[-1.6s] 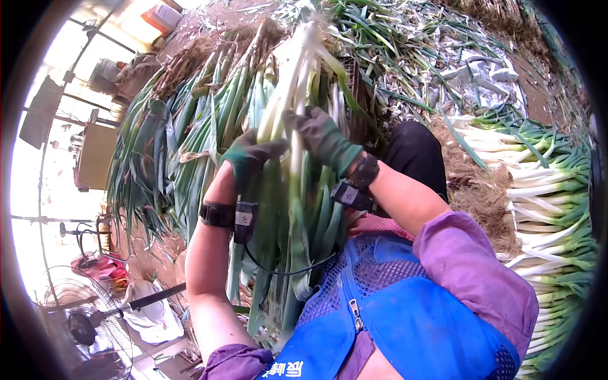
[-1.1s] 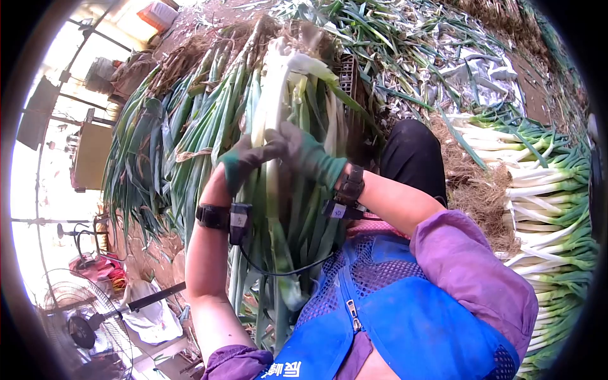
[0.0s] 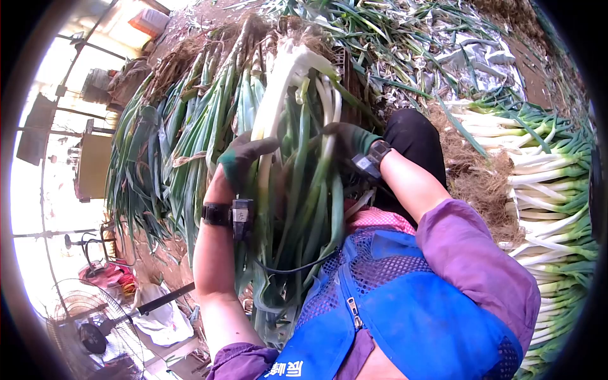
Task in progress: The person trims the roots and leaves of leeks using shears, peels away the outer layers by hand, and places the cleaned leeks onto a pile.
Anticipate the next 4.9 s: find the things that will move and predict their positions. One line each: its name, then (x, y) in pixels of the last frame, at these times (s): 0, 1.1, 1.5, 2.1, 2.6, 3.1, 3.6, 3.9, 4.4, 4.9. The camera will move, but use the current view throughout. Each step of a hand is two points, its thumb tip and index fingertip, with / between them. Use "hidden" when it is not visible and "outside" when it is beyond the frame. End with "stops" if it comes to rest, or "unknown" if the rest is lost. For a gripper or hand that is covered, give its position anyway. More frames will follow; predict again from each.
bunch of peeled leeks: (280, 133) (209, 145) (256, 167) (262, 159) (310, 160) (306, 154) (297, 160) (308, 170) (291, 173) (333, 181)
handful of outer leek skins and leaves: hidden hidden (320, 83) (318, 65) (295, 51) (400, 35) (496, 2) (351, 50) (495, 11) (379, 46)
left hand: (273, 142)/(274, 137) (172, 164)/(175, 145) (258, 180)/(255, 147) (236, 160)/(272, 142) (271, 187)/(318, 178) (297, 190)/(323, 182) (288, 186)/(308, 189) (308, 191)/(327, 183) (284, 197)/(311, 196) (339, 205)/(350, 188)
right hand: (322, 130)/(317, 138) (243, 98)/(238, 114) (268, 144)/(256, 116) (285, 134)/(276, 102) (293, 68)/(308, 36) (393, 2)/outside outside (351, 66)/(345, 65) outside/(498, 2) (398, 73)/(394, 64)

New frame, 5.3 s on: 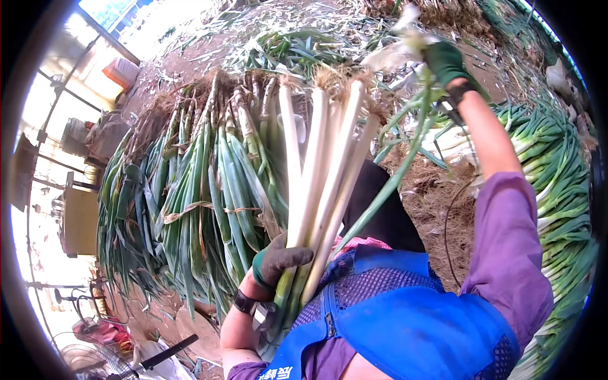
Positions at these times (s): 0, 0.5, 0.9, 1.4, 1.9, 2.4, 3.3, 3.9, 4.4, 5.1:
bunch of peeled leeks: (309, 223) (258, 218) (253, 222) (270, 221) (278, 217) (300, 230) (388, 77) (395, 64) (572, 260) hidden
handful of outer leek skins and leaves: (418, 52) (417, 204) (307, 33) hidden hidden hidden hidden hidden hidden hidden
left hand: (309, 256)/(319, 232) (251, 225)/(273, 225) (248, 236)/(271, 230) (265, 241)/(289, 229) (275, 234)/(296, 227) (309, 257)/(307, 214) (245, 218)/(237, 202) (373, 154)/(379, 126) unknown
right hand: (420, 43)/(425, 50) (431, 234)/(433, 230) (314, 8)/outside (312, 78)/(308, 71) (332, 129)/(298, 101) (306, 141)/(283, 145) (563, 167)/(567, 139) unknown

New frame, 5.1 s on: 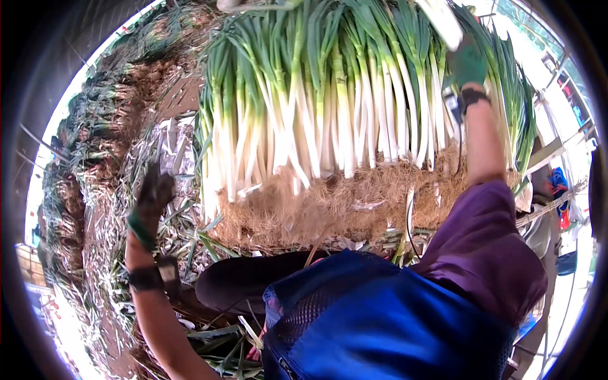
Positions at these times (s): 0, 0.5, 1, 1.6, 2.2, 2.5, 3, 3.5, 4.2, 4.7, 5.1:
bunch of peeled leeks: (439, 19) (446, 79) (445, 91) hidden hidden hidden hidden hidden hidden hidden hidden
metal air gun with hose: hidden hidden (195, 327) (185, 304) (178, 340) (198, 332) (217, 331) (227, 334) (225, 329) (202, 317) (201, 324)
thin leek: hidden hidden hidden hidden hidden hidden (171, 349) (169, 365) (208, 335) (214, 334) (194, 341)
thick leek: hidden hidden hidden hidden (174, 374) (174, 374) (173, 362) outside (198, 357) stops
left hand: (149, 187)/(156, 167) (191, 304)/(194, 298) (252, 316)/(254, 311) (210, 317)/(210, 311) (213, 361)/(204, 355) (192, 354)/(180, 363) (179, 357)/(177, 361) outside (228, 332)/(226, 332) (234, 329)/(232, 329) (212, 339)/(207, 335)
right hand: (451, 49)/(461, 38) (447, 111)/(458, 109) (442, 114)/(450, 116) (225, 198)/(214, 192) (181, 337)/(183, 338) (201, 328)/(205, 331) (226, 337)/(218, 325) (238, 340)/(230, 329) (236, 335)/(228, 321) (219, 317)/(216, 318) (212, 325)/(210, 323)

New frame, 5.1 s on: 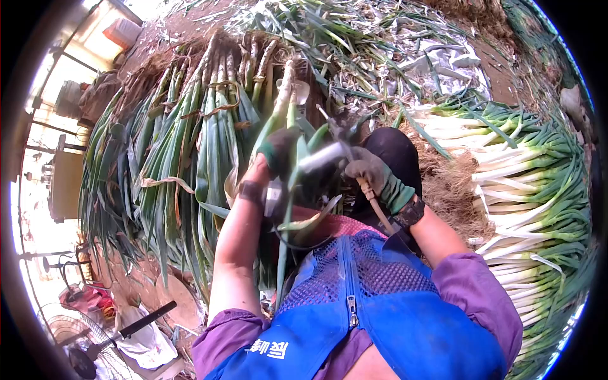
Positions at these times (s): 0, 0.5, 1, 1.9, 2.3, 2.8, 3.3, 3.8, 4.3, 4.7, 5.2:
metal air gun with hose: (342, 147) (327, 194) (316, 142) (312, 120) (323, 157) (322, 176) (311, 148) (320, 149) (326, 175) (322, 185) (306, 140)
thin leek: (293, 125) (290, 151) (292, 149) (297, 146) (309, 142) stops
thick leek: (275, 123) (275, 123) (275, 123) (275, 123) (278, 145) (273, 141) (275, 144) (285, 142) (282, 144) stops
left hand: (297, 147)/(300, 139) (300, 165)/(296, 163) (301, 166)/(299, 167) (293, 164)/(298, 163) (282, 165)/(268, 147) (259, 151)/(278, 156) (264, 158)/(273, 161) (286, 158)/(278, 136) (281, 156)/(284, 156) (284, 156)/(286, 156) (286, 164)/(288, 163)
right hand: (348, 168)/(344, 160) (335, 220)/(339, 200) (313, 162)/(324, 151) (313, 140)/(319, 144) (323, 177)/(323, 180) (329, 202)/(324, 181) (315, 172)/(320, 163) (319, 173)/(328, 164) (336, 206)/(340, 191) (333, 211)/(338, 192) (309, 157)/(317, 154)

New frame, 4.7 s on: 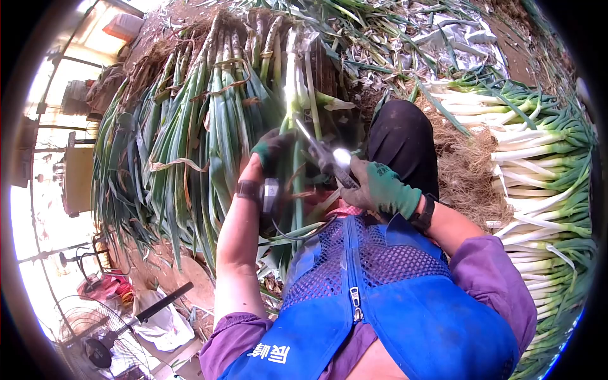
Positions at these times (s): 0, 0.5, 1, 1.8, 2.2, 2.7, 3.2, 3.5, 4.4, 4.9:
metal air gun with hose: (334, 160) (316, 113) (314, 115) (316, 110) (320, 111) (305, 104) (322, 137) stops
thick leek: (292, 119) (293, 121) (289, 121) (291, 131) (290, 134) (294, 138) (288, 129) stops
leek with green leaves: hidden hidden hidden hidden hidden hidden (225, 87) (227, 87) (233, 96) (275, 109)
left hand: (294, 131)/(297, 131) (296, 139)/(300, 138) (291, 139)/(298, 140) (298, 149)/(295, 142) (293, 154)/(285, 147) (301, 163)/(285, 158) (236, 95)/(213, 87) (226, 103)/(212, 99) (246, 112)/(228, 105) (271, 126)/(269, 128)
right hand: (346, 188)/(352, 167) (320, 131)/(330, 128) (315, 135)/(324, 128) (318, 132)/(326, 130) (321, 133)/(330, 129) (310, 124)/(318, 125) (328, 160)/(335, 151) (328, 161)/(336, 150) (326, 162)/(334, 146) (325, 158)/(333, 150)

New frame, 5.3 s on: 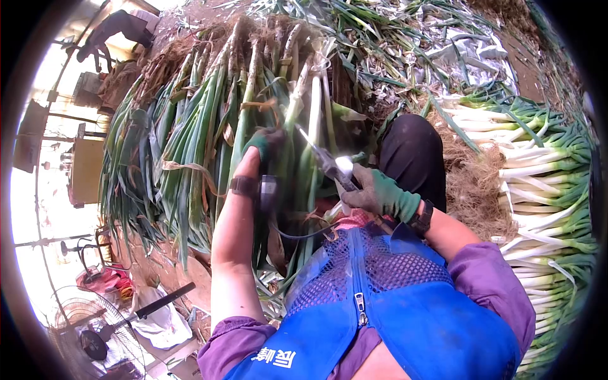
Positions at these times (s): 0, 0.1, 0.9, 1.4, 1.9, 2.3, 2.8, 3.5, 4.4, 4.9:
metal air gun with hose: (335, 167) (336, 158) (326, 103) (325, 96) (325, 95) (327, 128) (340, 136) (333, 159) (340, 155) (327, 106)
leek with green leaves: (292, 116) (293, 116) (304, 129) (307, 132) (308, 133) (293, 141) (293, 141) hidden hidden hidden
leek with green leaves: (244, 114) (244, 114) (244, 114) (244, 114) (244, 114) (244, 114) (259, 122) (292, 122) (302, 122) (308, 124)
left hand: (286, 128)/(287, 136) (288, 130)/(289, 134) (301, 143)/(294, 150) (307, 148)/(295, 152) (309, 149)/(295, 154) (267, 138)/(263, 136) (268, 138)/(263, 139) (298, 136)/(293, 143) (310, 142)/(303, 131) (315, 153)/(305, 138)
right hand: (347, 196)/(349, 182) (342, 186)/(346, 174) (327, 121)/(335, 123) (324, 111)/(333, 115) (324, 114)/(332, 113) (331, 147)/(338, 148) (340, 157)/(346, 152) (341, 188)/(343, 169) (345, 178)/(351, 179) (324, 125)/(331, 128)

